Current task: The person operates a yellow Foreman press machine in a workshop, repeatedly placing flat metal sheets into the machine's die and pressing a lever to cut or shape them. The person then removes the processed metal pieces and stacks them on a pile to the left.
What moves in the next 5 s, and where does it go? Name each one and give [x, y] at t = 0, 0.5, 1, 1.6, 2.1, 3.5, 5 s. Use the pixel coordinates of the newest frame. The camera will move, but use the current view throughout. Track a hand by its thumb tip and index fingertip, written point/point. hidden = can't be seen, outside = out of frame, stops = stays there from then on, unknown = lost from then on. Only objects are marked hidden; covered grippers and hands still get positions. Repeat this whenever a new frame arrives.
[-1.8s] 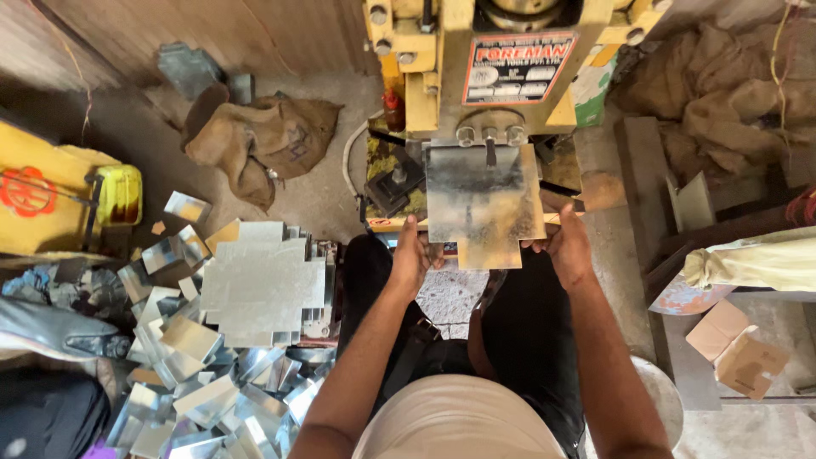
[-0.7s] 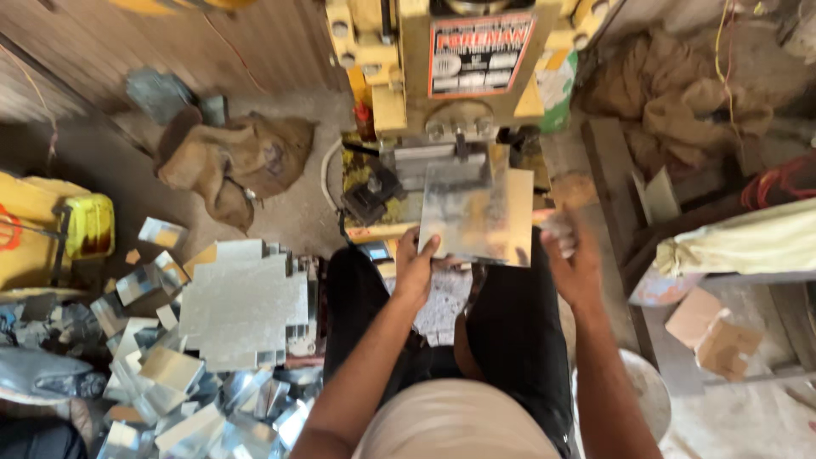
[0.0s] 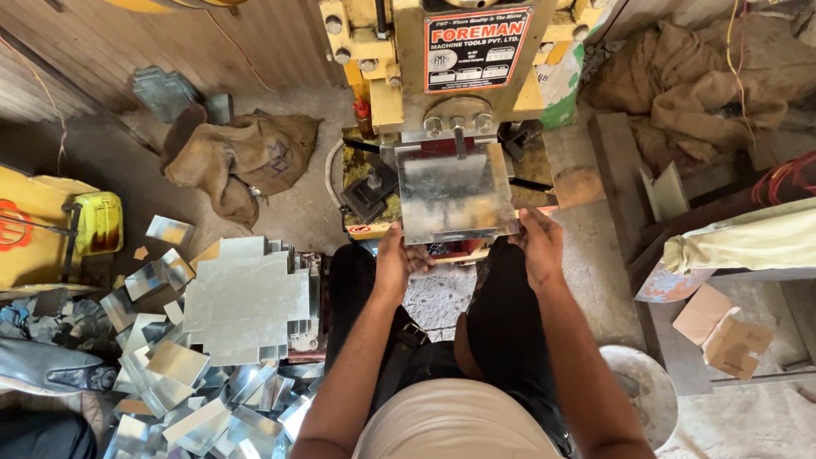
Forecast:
notched metal sheet: [455, 194] [464, 175] [483, 185] [458, 180] [454, 171] [453, 164] [332, 301]
left hand: [393, 221]/[420, 228] [379, 217]/[410, 211] [419, 225]/[437, 220] [426, 223]/[422, 208] [447, 240]/[449, 236] [414, 199]/[397, 171] [424, 305]/[423, 290]
right hand: [524, 211]/[514, 204] [562, 195]/[534, 184] [520, 197]/[513, 186] [475, 216]/[472, 220] [473, 218]/[469, 216] [484, 191]/[505, 164] [384, 302]/[360, 302]

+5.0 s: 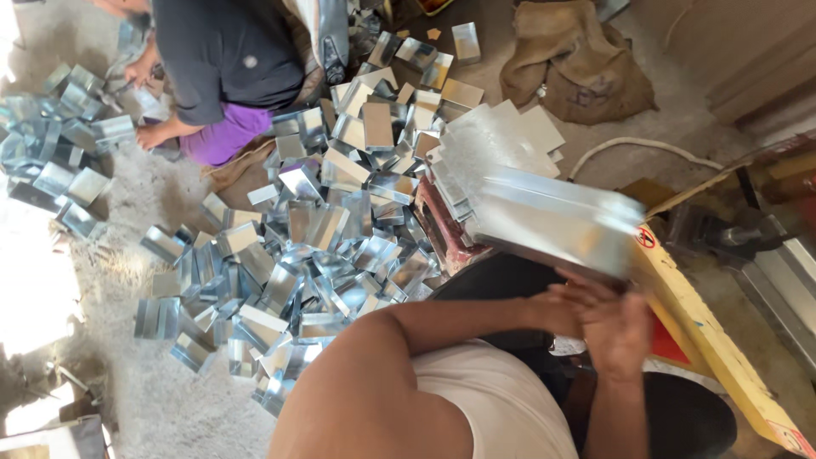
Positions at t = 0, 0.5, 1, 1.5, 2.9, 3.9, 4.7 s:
notched metal sheet: [556, 224] [335, 219] hidden hidden hidden hidden hidden
notched metal sheet: [491, 150] [491, 150] [474, 144] [690, 246] [800, 325] [751, 320] [803, 320]
left hand: [597, 318]/[609, 308] [514, 168]/[505, 135] [449, 132]/[429, 126] [629, 199]/[633, 177] [692, 240]/[695, 269] [671, 282]/[677, 275] [682, 238]/[693, 263]
right hand: [632, 296]/[605, 266] [626, 299]/[617, 288] [650, 332]/[645, 323] [720, 372]/[721, 335] outside/[805, 373] [744, 392]/[773, 384] outside

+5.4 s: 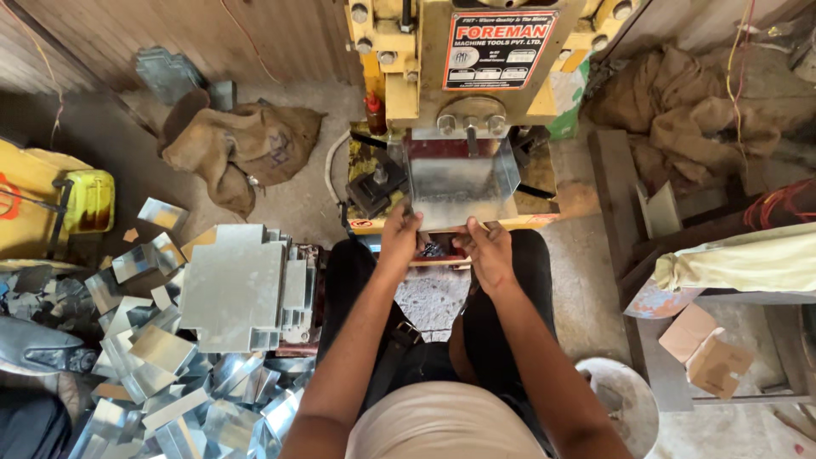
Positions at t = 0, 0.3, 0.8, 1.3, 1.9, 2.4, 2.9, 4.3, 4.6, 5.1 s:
notched metal sheet: [462, 186] [465, 179] [470, 164] [483, 221] [467, 168] [470, 160] [472, 172] hidden hidden hidden
notched metal sheet: [232, 287] [232, 287] [232, 287] [232, 287] [232, 287] [232, 287] [232, 287] [191, 348] [143, 380] [409, 217]
left hand: [420, 210]/[416, 194] [416, 224]/[423, 216] [461, 214]/[456, 208] [437, 230]/[445, 234] [429, 205]/[418, 181] [426, 196]/[412, 171] [439, 208]/[411, 172] [245, 303]/[182, 313] [260, 297]/[245, 286] [398, 203]/[395, 191]
right hand: [470, 216]/[467, 217] [468, 218]/[464, 220] [481, 220]/[478, 216] [554, 198]/[503, 195] [491, 203]/[519, 171] [499, 192]/[520, 170] [524, 186]/[517, 172] [409, 286]/[397, 285] [430, 274]/[421, 272] [484, 237]/[482, 215]

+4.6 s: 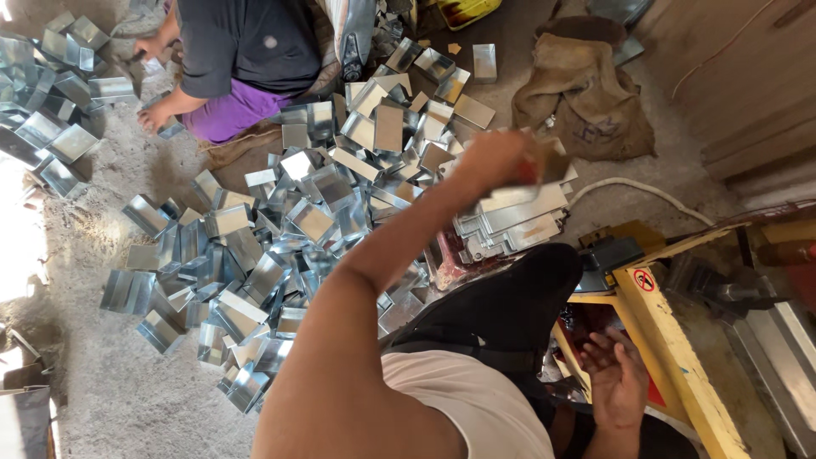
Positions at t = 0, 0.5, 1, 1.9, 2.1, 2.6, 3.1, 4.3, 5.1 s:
notched metal sheet: [525, 163] outside outside outside outside outside outside outside outside
left hand: [526, 179]/[531, 159] [717, 297]/[725, 286] [687, 318]/[689, 314] [722, 301]/[727, 316] [697, 354]/[698, 343] [680, 302]/[674, 303] [682, 296]/[673, 312] [697, 346]/[705, 324] [653, 336]/[663, 330]
right hand: [620, 345]/[610, 329] [724, 414]/[739, 398] [746, 421]/[772, 425] [799, 455]/[791, 432] [673, 421]/[672, 383] [730, 423]/[766, 424] [775, 442]/[773, 421] [715, 389]/[704, 365] [707, 369]/[689, 358]

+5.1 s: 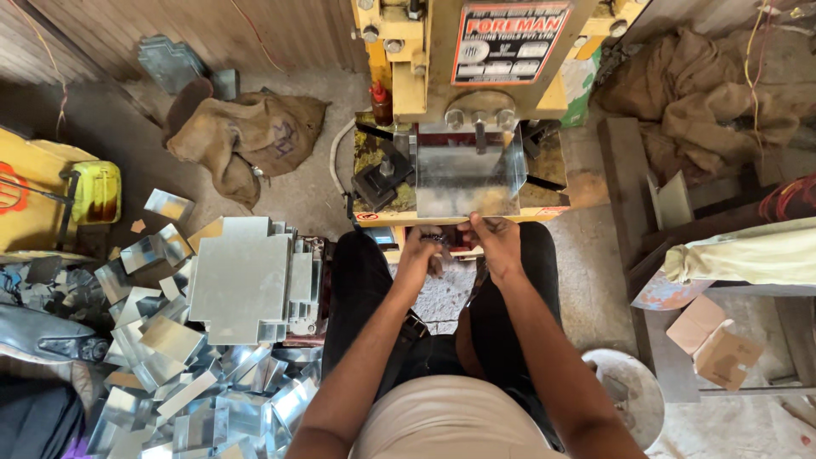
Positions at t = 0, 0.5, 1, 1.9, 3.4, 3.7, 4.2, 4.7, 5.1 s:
notched metal sheet: [468, 176] [476, 166] [490, 213] [475, 170] hidden hidden hidden hidden hidden
left hand: [437, 245]/[437, 233] [470, 174]/[475, 195] [373, 189]/[435, 193] [430, 196]/[405, 197] [449, 290]/[451, 286] [455, 299]/[457, 296] [452, 297]/[453, 295] [449, 293]/[450, 290] [442, 288]/[445, 284]
right hand: [474, 216]/[468, 220] [530, 210]/[487, 216] [533, 201]/[539, 175] [502, 191]/[535, 167] [553, 456]/[580, 437] outside outside outside outside

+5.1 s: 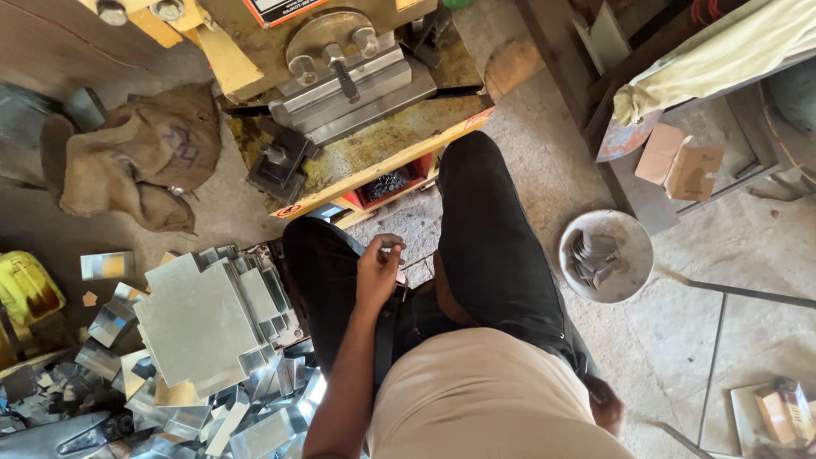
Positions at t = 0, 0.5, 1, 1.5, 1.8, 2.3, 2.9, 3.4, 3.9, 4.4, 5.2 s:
notched metal sheet: [195, 324] [188, 336] [173, 341] [224, 277] [351, 196] [360, 167] [358, 143] [369, 147] [375, 168] [364, 153] [375, 131]
left hand: [399, 246]/[401, 242] [177, 305]/[138, 317] [154, 344]/[119, 374] [191, 276]/[185, 295] [309, 212]/[300, 203] [338, 210]/[340, 203] [290, 204]/[325, 188] [335, 220]/[382, 187] [329, 186]/[342, 182] [329, 191]/[337, 182] [325, 206]/[347, 186]
right hand: [578, 381]/[582, 364] [559, 250]/[552, 238] [508, 235]/[503, 228] [402, 271]/[389, 223] [409, 212]/[404, 184] [416, 149]/[414, 108] [462, 91]/[417, 101] [417, 216]/[398, 196] [448, 171]/[444, 135] [438, 125]/[430, 117] [433, 116]/[418, 106]

